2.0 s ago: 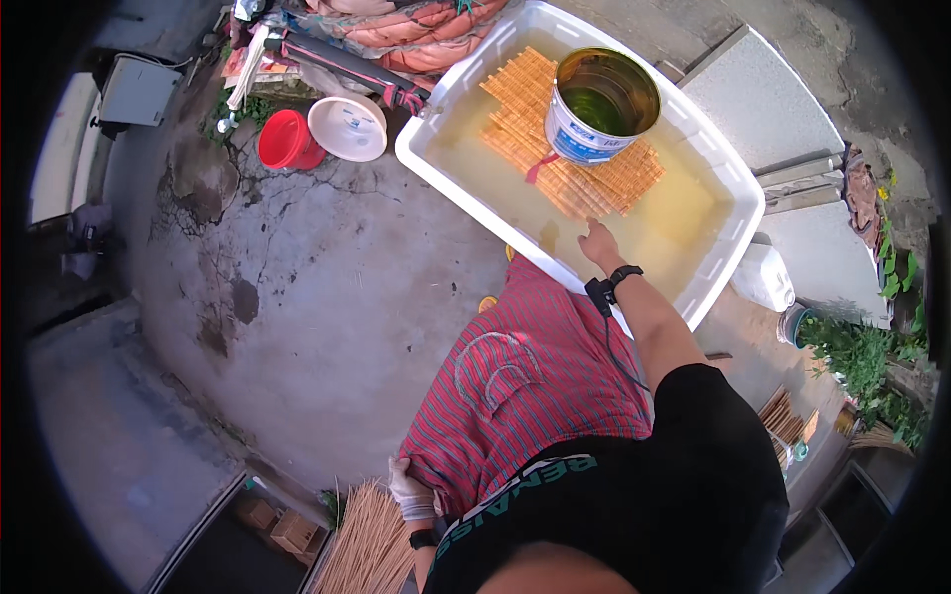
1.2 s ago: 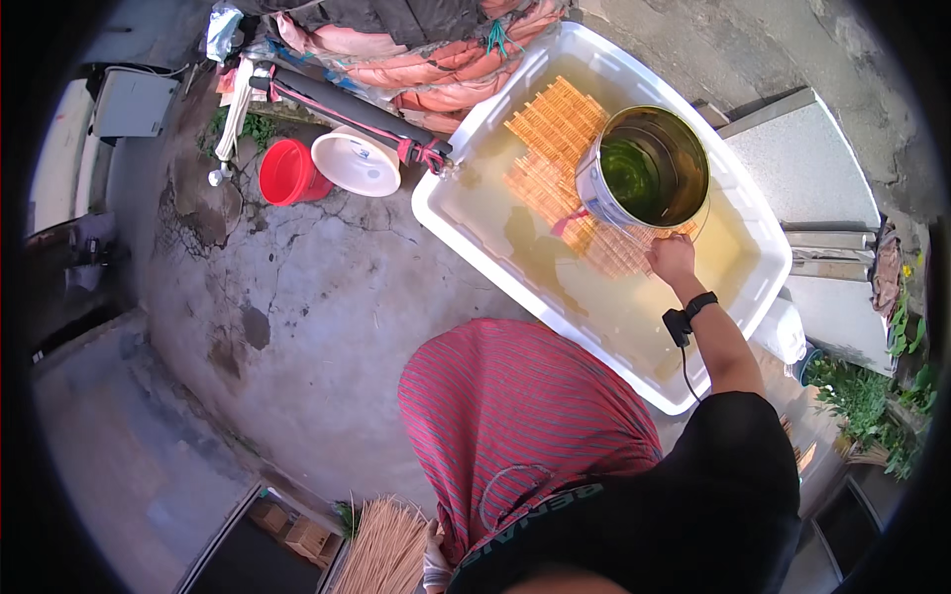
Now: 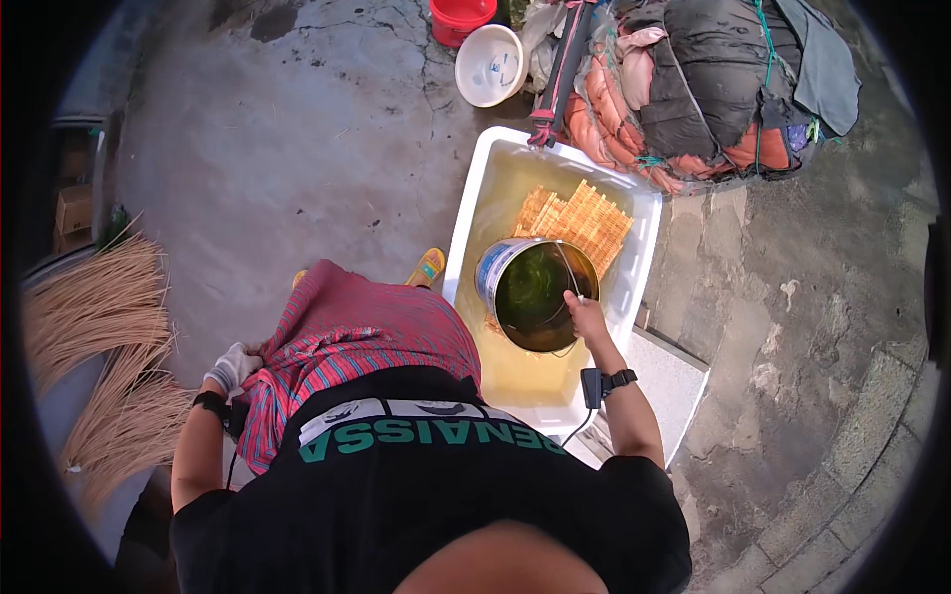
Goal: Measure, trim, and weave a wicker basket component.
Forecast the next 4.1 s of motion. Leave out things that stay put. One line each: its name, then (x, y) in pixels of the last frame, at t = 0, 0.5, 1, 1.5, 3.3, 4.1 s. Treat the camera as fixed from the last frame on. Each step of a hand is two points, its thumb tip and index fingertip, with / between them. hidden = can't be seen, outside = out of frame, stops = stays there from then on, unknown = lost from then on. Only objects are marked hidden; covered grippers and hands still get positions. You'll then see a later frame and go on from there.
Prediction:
metal paint bucket with blue and white label: (536, 293) (473, 264) (391, 198) (408, 193) (412, 186) (412, 186)
bundle of wicker panels tied with red strap: (572, 235) (572, 235) (572, 235) (572, 235) (557, 315) (548, 392)
left hand: (259, 364)/(268, 354) (239, 302)/(252, 294) (263, 365)/(272, 367) unknown
right hand: (565, 291)/(573, 313) (484, 267)/(502, 295) (403, 184)/(415, 200) (387, 184)/(397, 191) (551, 335)/(541, 335) (539, 397)/(538, 398)

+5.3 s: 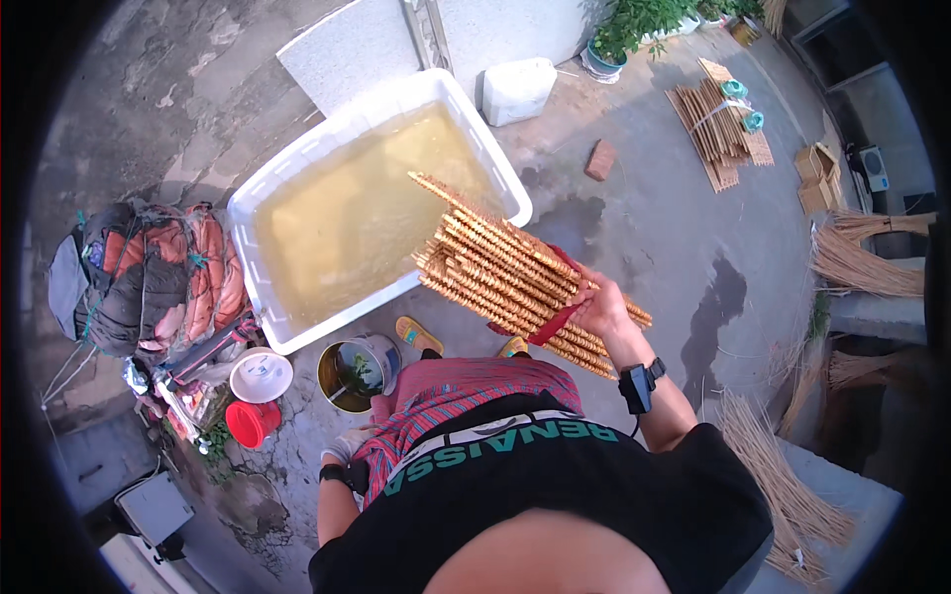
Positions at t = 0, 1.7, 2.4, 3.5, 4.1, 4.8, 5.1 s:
bundle of wicker panels tied with red strap: (523, 279) (792, 265) (822, 196) (811, 102) (818, 87) (827, 78) (825, 79)
right hand: (584, 270)/(582, 279) (777, 311)/(774, 304) (818, 235)/(819, 235) (816, 135)/(816, 134) (817, 106)/(815, 107) (827, 93)/(825, 94) (825, 90)/(822, 90)

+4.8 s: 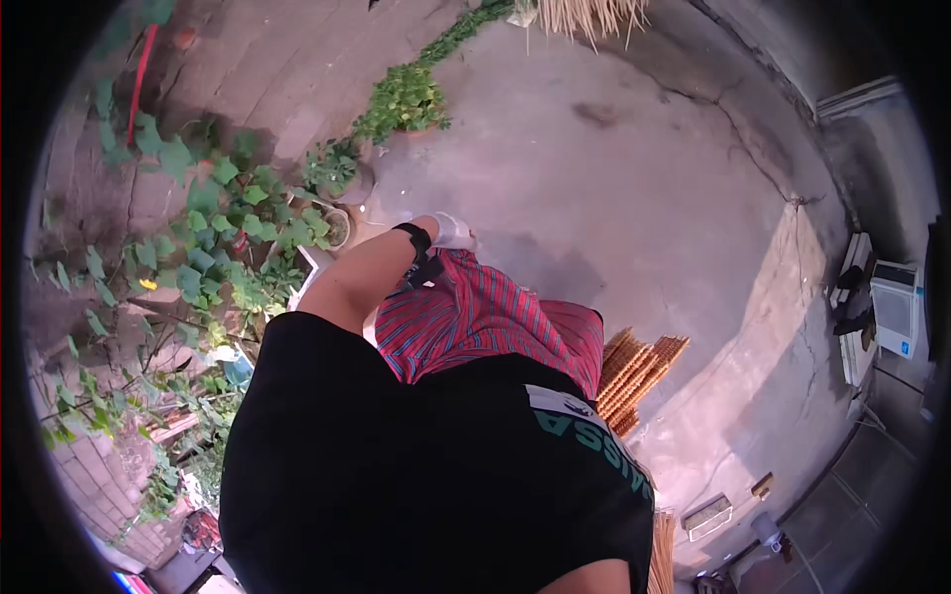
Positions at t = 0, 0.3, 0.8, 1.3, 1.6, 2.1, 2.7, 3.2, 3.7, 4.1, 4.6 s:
bundle of wicker panels tied with red strap: (633, 380) (664, 329) (721, 228) (754, 169) (766, 119) (797, 89) (789, 68) (816, 72) (831, 69) (848, 86) (843, 74)
left hand: (468, 245)/(462, 240) (538, 129)/(525, 129) (645, 38)/(635, 48) outside outside outside outside outside outside unknown
right hand: (603, 431)/(603, 423) (672, 344)/(662, 339) (760, 222)/(759, 224) (786, 155)/(779, 149) (803, 101)/(802, 100) (826, 69)/(823, 65) (817, 61)/(812, 59) (832, 52)/(829, 52) (852, 61)/(851, 60) (865, 75)/(864, 72) (841, 33)/(839, 34)

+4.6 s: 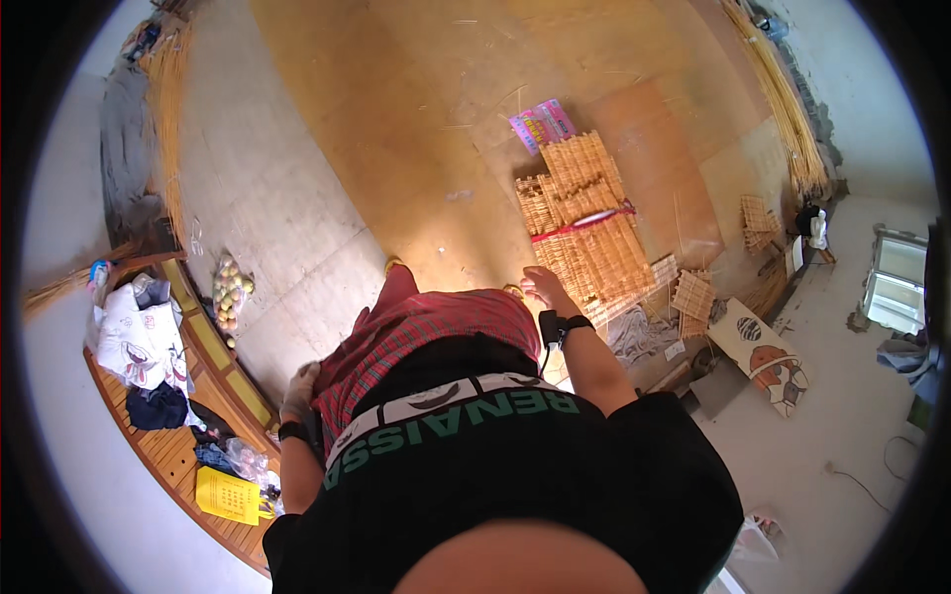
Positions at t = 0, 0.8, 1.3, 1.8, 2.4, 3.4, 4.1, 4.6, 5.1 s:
left hand: (315, 366)/(321, 366) (239, 235)/(247, 245) (206, 151)/(214, 163) (178, 55)/(181, 63) (166, 30)/(169, 38) outside outside outside outside
right hand: (524, 271)/(522, 271) (460, 208)/(467, 218) (353, 26)/(360, 26) (240, 27)/(247, 33) outside outside outside outside/(244, 1) outside

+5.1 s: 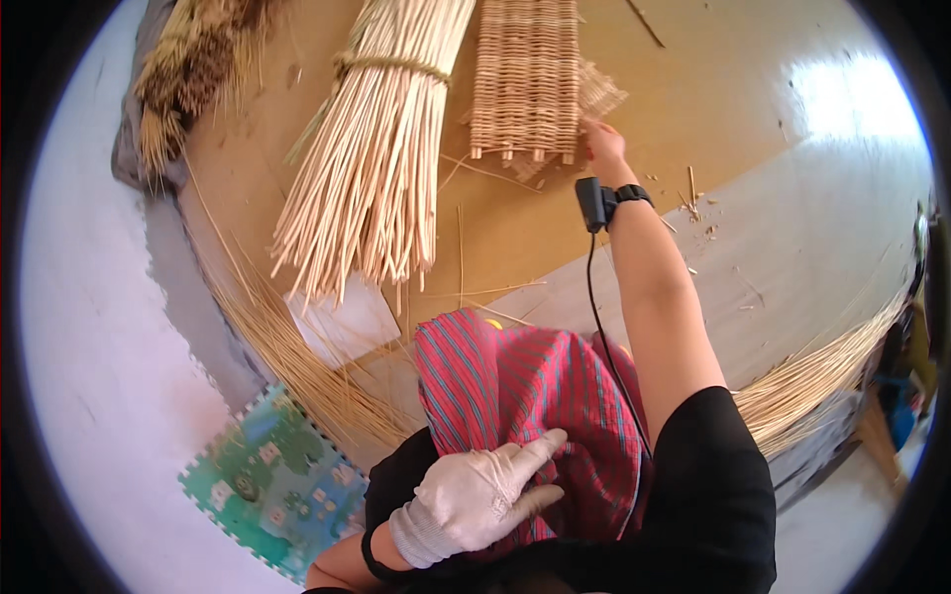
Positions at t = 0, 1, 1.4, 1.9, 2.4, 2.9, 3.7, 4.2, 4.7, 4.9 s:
small rectangular woven wicker panel: (585, 107) outside outside outside outside outside (556, 566) (556, 509) (533, 462) (522, 474)
left hand: (553, 498)/(559, 439) outside/(689, 589) outside/(570, 575) outside/(554, 580) outside (476, 548)/(489, 512) (492, 550)/(495, 485) (473, 529)/(471, 500) (443, 507)/(428, 474) (444, 523)/(415, 484)
right hand: (583, 119)/(584, 125) outside (684, 561)/(688, 558) (552, 434)/(550, 419) (506, 521)/(512, 498) outside (504, 548)/(519, 527) (627, 591)/outside (569, 481)/(570, 476) (594, 475)/(600, 470)

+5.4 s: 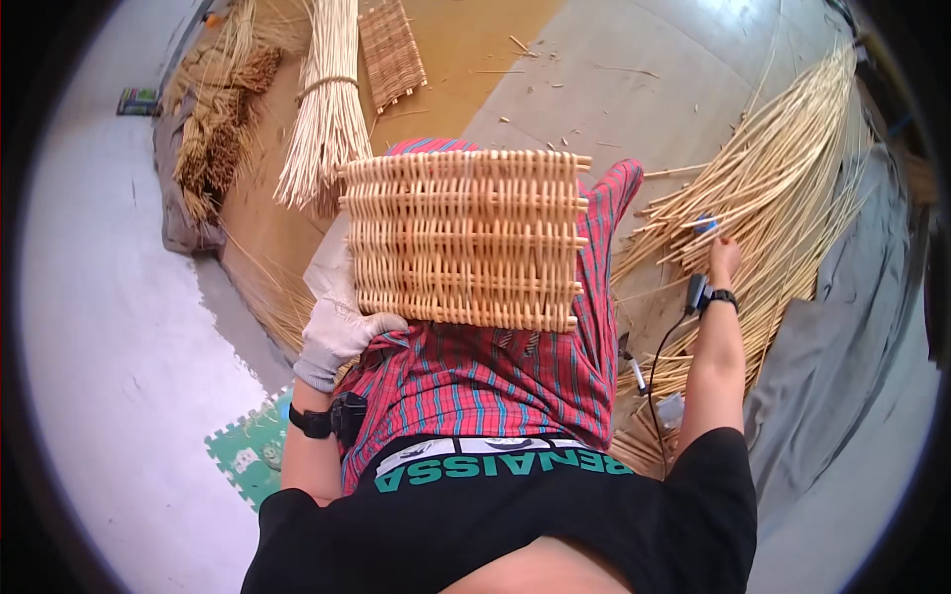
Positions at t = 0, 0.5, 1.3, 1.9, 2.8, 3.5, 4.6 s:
small rectangular woven wicker panel: (464, 239) (498, 227) (462, 240) (462, 240) (462, 240) (462, 239) (490, 220)
blue and white tape measure: (706, 224) (677, 341) (387, 421) (461, 453) (448, 432) (548, 468) (564, 450)
left hand: (409, 328)/(349, 240) (431, 324)/(379, 264) (455, 450)/(474, 354) (491, 371)/(505, 366) (526, 404)/(521, 372) (474, 347)/(464, 248) (489, 327)/(474, 232)
right hand: (714, 236)/(720, 237) (703, 319)/(703, 308) (481, 404)/(512, 326) (511, 409)/(522, 366) (566, 385)/(549, 331) (601, 407)/(596, 414) (595, 372)/(598, 382)

